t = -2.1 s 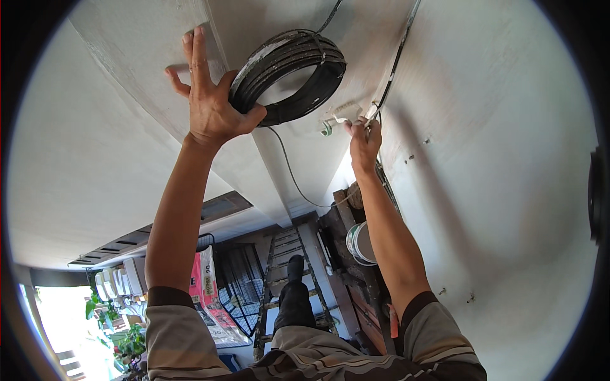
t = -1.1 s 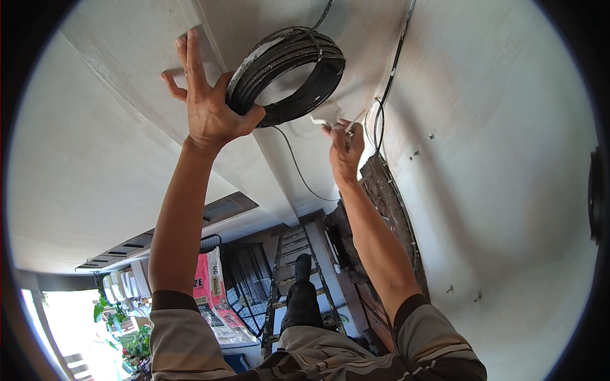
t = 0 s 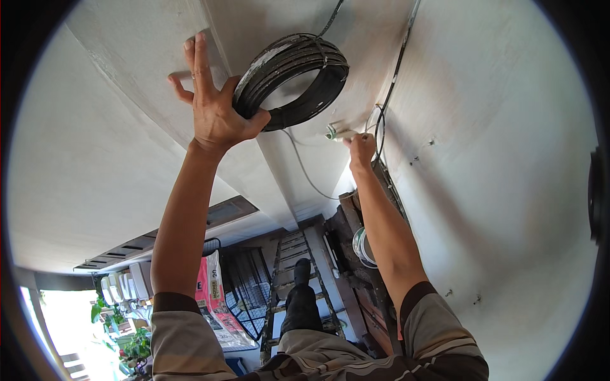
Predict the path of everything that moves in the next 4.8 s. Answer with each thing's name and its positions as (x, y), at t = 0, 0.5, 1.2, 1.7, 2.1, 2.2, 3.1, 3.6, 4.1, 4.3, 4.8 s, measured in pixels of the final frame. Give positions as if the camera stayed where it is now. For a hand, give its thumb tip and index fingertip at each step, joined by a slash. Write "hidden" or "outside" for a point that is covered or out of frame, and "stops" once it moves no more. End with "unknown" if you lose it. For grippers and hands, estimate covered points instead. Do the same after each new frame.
white paintbrush: (350, 134) (356, 132) (344, 135) (409, 65) (380, 76) (400, 14) (379, 105) (430, 35) (375, 85) (451, 1) (363, 103)
right hand: (354, 134)/(354, 135) (359, 130)/(359, 132) (350, 132)/(350, 135) (418, 77)/(417, 78) (390, 62)/(390, 64) (419, 1)/(420, 5) (386, 93)/(386, 99) (430, 58)/(440, 67) (382, 73)/(386, 81) (455, 21)/(454, 23) (368, 94)/(370, 98)

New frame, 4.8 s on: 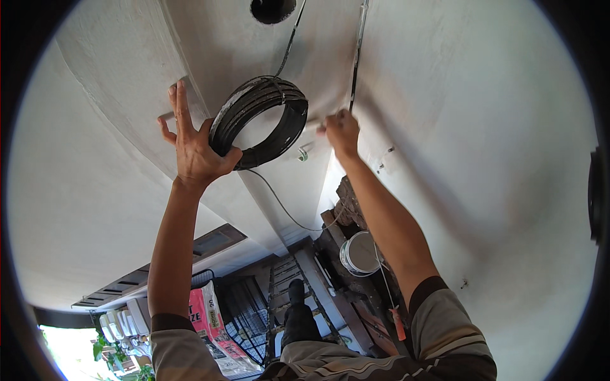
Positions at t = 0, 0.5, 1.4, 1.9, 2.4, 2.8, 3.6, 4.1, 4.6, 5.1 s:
coil of black cable: (258, 123) (257, 128) (249, 132) (245, 137) (250, 132) stops
white paintbrush: (326, 124) (336, 82) (336, 127) (293, 162) (343, 135) (325, 168) (323, 171) (329, 117) (319, 172) (337, 108)
left hand: (227, 149)/(221, 121) (226, 153)/(220, 122) (214, 156)/(212, 126) (221, 154)/(206, 120) (218, 150)/(203, 121) (211, 155)/(212, 125) (211, 155)/(212, 121) (209, 156)/(209, 126) stops
right hand: (330, 114)/(332, 118) (348, 96)/(349, 96) (342, 146)/(343, 144) (300, 157)/(303, 163) (340, 146)/(345, 145) (328, 160)/(331, 162) (327, 164)/(328, 166) (340, 113)/(339, 113) (323, 165)/(323, 168) (339, 95)/(339, 97)

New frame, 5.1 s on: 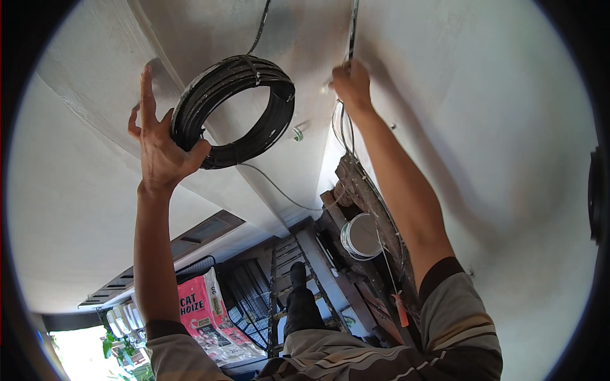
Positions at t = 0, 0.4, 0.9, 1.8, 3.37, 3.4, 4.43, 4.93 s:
coil of black cable: (233, 112) (236, 112) (238, 109) (235, 111) (232, 112) (234, 111) (233, 116) (226, 128)
white paintbrush: (334, 84) (344, 87) (347, 85) (334, 94) (357, 216) (355, 228) (366, 238) (364, 236)
left hand: (193, 143)/(189, 111) (199, 141)/(195, 111) (201, 139)/(195, 110) (199, 138)/(195, 107) (201, 137)/(193, 109) (202, 138)/(193, 110) (208, 130)/(175, 84) (198, 121)/(183, 88)
right hand: (335, 70)/(336, 72) (350, 96)/(352, 92) (343, 82)/(351, 81) (325, 73)/(341, 75) (370, 219)/(378, 224) (366, 238)/(374, 243) (367, 244)/(367, 242) (363, 238)/(365, 237)

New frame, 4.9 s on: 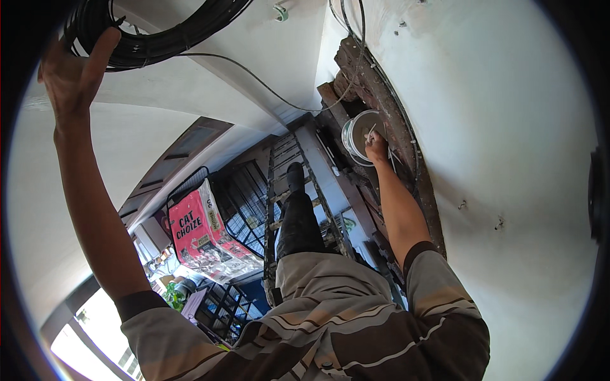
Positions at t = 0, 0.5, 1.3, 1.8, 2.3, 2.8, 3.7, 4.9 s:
coil of black cable: (157, 14) (156, 16) (159, 10) (161, 2) outside outside outside outside
white paintbrush: (370, 137) (369, 138) (371, 137) (371, 141) (373, 156) (380, 162) (334, 16) outside
right hand: (368, 140)/(370, 139) (366, 144)/(367, 137) (367, 138)/(369, 134) (370, 149)/(372, 143) (373, 184)/(370, 177) (380, 190)/(378, 181) (325, 63)/(320, 56) outside

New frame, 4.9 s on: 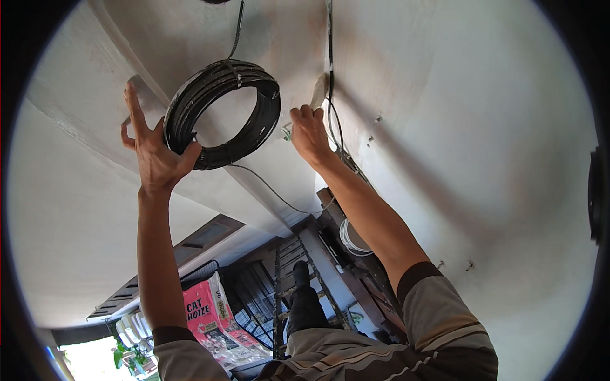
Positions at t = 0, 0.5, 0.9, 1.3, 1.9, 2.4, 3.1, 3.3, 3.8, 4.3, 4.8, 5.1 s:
white paintbrush: (316, 99) (311, 124) (305, 118) (310, 103) (313, 96) (316, 97) (323, 111) (316, 94) (316, 117) outside (313, 119) outside
right hand: (299, 121)/(296, 117) (300, 134)/(300, 133) (287, 137)/(288, 132) (295, 116)/(295, 112) (290, 112)/(289, 104) (292, 111)/(293, 102) (304, 124)/(304, 118) (299, 118)/(296, 112) (303, 130)/(305, 128) outside (309, 139)/(306, 140) outside

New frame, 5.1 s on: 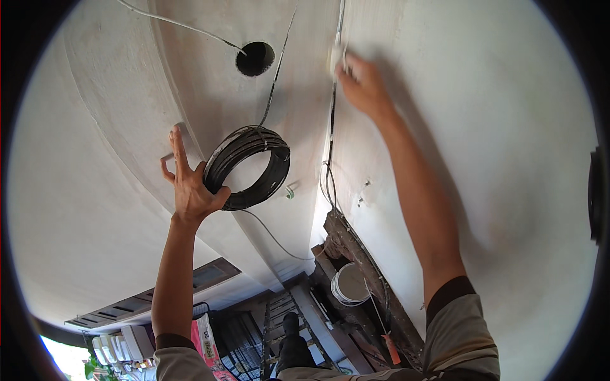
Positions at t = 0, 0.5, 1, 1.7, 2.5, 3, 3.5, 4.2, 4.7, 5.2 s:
white paintbrush: (339, 63) (317, 175) (373, 45) (314, 188) (312, 182) (308, 157) (324, 99) (314, 132) (320, 191) (317, 195)
right hand: (335, 68)/(341, 70) (316, 194)/(312, 195) (372, 64)/(376, 65) (315, 178)/(313, 182) (313, 179)/(313, 178) (314, 178)/(317, 178) (330, 116)/(333, 114) (322, 137)/(323, 139) (322, 204)/(320, 204) (319, 196)/(318, 196)

